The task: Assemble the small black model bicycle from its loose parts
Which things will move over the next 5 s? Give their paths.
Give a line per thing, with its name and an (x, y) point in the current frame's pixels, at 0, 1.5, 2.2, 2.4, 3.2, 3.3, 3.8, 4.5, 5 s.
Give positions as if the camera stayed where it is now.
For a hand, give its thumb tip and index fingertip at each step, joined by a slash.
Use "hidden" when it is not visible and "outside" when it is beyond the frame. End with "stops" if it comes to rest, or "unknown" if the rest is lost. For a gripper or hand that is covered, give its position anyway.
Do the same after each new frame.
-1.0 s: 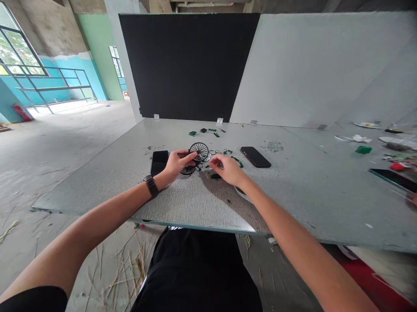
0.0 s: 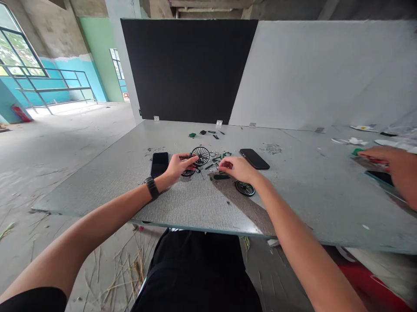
black spoked model bicycle wheel: (200, 157) (201, 158) (201, 158) (201, 158) (200, 157) (200, 157) (200, 156) (199, 155) (189, 145)
small black model bicycle fork: (186, 158) (187, 159) (187, 159) (186, 159) (186, 159) (186, 159) (185, 159) (185, 158) (178, 148)
left hand: (200, 157)/(197, 160) (201, 159)/(198, 160) (200, 158)/(197, 160) (200, 158)/(197, 161) (200, 157)/(197, 160) (201, 157)/(197, 160) (201, 157)/(197, 159) (200, 156)/(196, 158) (189, 146)/(187, 149)
right hand: (219, 168)/(221, 170) (220, 167)/(223, 172) (223, 172)/(224, 175) (222, 173)/(224, 177) (223, 171)/(225, 175) (224, 170)/(225, 173) (227, 163)/(227, 165) (223, 161)/(224, 160) (202, 169)/(190, 157)

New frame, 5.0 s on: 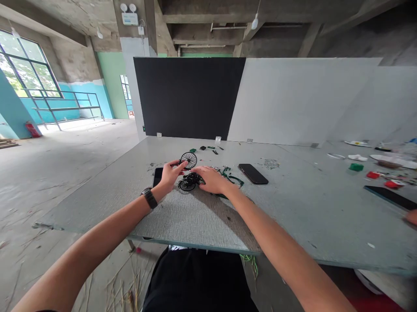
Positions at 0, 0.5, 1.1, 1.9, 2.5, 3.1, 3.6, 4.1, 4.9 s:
black spoked model bicycle wheel: (188, 160) (188, 161) (186, 160) (190, 163) (191, 165) (192, 166) stops
black model bicycle frame with rear wheel: (192, 181) (192, 182) (201, 173) (205, 175) (201, 179) stops
left hand: (189, 162)/(186, 164) (188, 162)/(186, 165) (186, 161)/(185, 163) (190, 163)/(188, 166) (191, 165)/(189, 168) (192, 166)/(191, 168) stops
right hand: (201, 183)/(189, 171) (200, 185)/(193, 180) (208, 174)/(204, 170) (217, 172)/(210, 162) (208, 169)/(199, 158) (198, 169)/(198, 155) (199, 167)/(196, 159) stops

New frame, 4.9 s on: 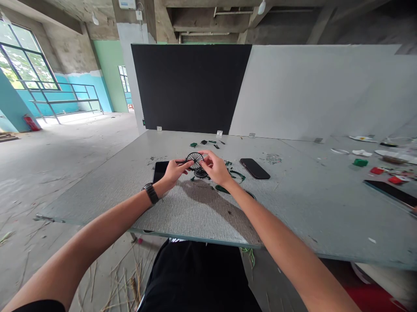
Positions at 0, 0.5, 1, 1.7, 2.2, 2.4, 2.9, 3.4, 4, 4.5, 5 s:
black spoked model bicycle wheel: (195, 161) (195, 161) (195, 161) (197, 163) (198, 166) (198, 166) (198, 170) stops
small black model bicycle fork: (182, 163) (183, 163) (182, 163) (187, 166) (190, 167) (192, 168) hidden hidden hidden hidden hidden
left hand: (195, 162)/(194, 164) (195, 162)/(194, 163) (195, 162)/(194, 163) (195, 167)/(194, 164) (195, 169)/(195, 166) (194, 170)/(194, 167) (193, 173)/(193, 170) (192, 173)/(192, 173) stops
right hand: (201, 161)/(198, 154) (200, 161)/(198, 155) (200, 161)/(199, 155) (198, 163)/(196, 158) (201, 166)/(198, 162) (201, 167)/(198, 162) (206, 183)/(210, 180) stops

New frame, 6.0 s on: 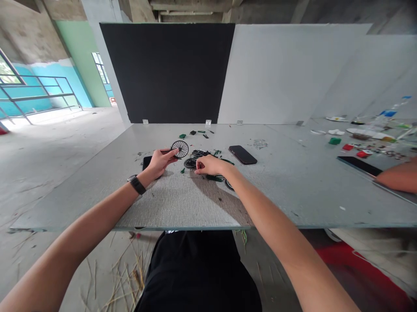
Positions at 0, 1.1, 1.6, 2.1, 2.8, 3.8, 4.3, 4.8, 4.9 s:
black spoked model bicycle wheel: (180, 149) (188, 161) (188, 161) (188, 161) (177, 159) (179, 162) (180, 163) (184, 154) (185, 153)
left hand: (179, 150)/(177, 153) (178, 160)/(178, 164) (180, 163)/(178, 162) (183, 165)/(182, 163) (180, 162)/(180, 161) (176, 164)/(177, 162) (176, 159)/(175, 157) stops
right hand: (195, 173)/(198, 171) (197, 170)/(197, 170) (197, 171)/(200, 168) (197, 174)/(197, 175) (192, 162)/(191, 160) (182, 165)/(178, 162) (179, 167)/(181, 162) (186, 153)/(183, 153) (186, 152)/(184, 153)

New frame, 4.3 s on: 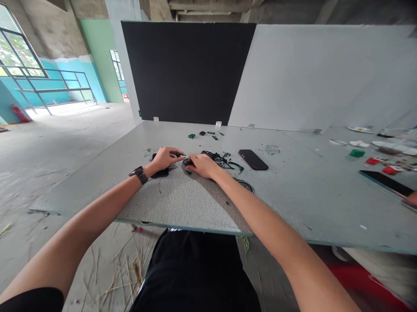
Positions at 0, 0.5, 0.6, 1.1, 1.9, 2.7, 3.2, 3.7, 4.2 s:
black spoked model bicycle wheel: (188, 162) (194, 154) (194, 153) (191, 156) stops
right hand: (187, 166)/(189, 161) (195, 152)/(192, 153) (196, 152)/(193, 153) (191, 154)/(191, 152) (192, 153)/(192, 152) (197, 152)/(196, 151) (217, 170)/(216, 171) (227, 170)/(226, 172) (235, 167)/(234, 167)

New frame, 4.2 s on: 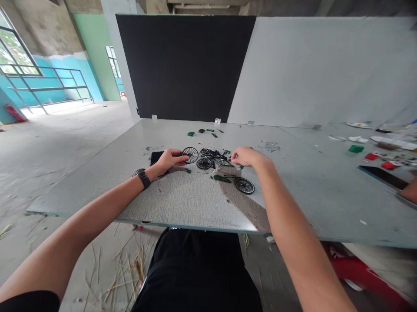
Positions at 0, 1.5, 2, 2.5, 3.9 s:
black spoked model bicycle wheel: (190, 155) (193, 156) (191, 157) (191, 157) (173, 137)
small black model bicycle fork: (179, 154) (181, 155) (180, 155) (180, 156) (162, 141)
left hand: (190, 157)/(189, 158) (191, 158)/(190, 158) (191, 159)/(191, 159) (191, 160)/(191, 160) (173, 139)/(173, 140)
right hand: (235, 164)/(234, 164) (203, 154)/(200, 151) (197, 157)/(197, 152) (196, 157)/(197, 152) (201, 160)/(202, 158)

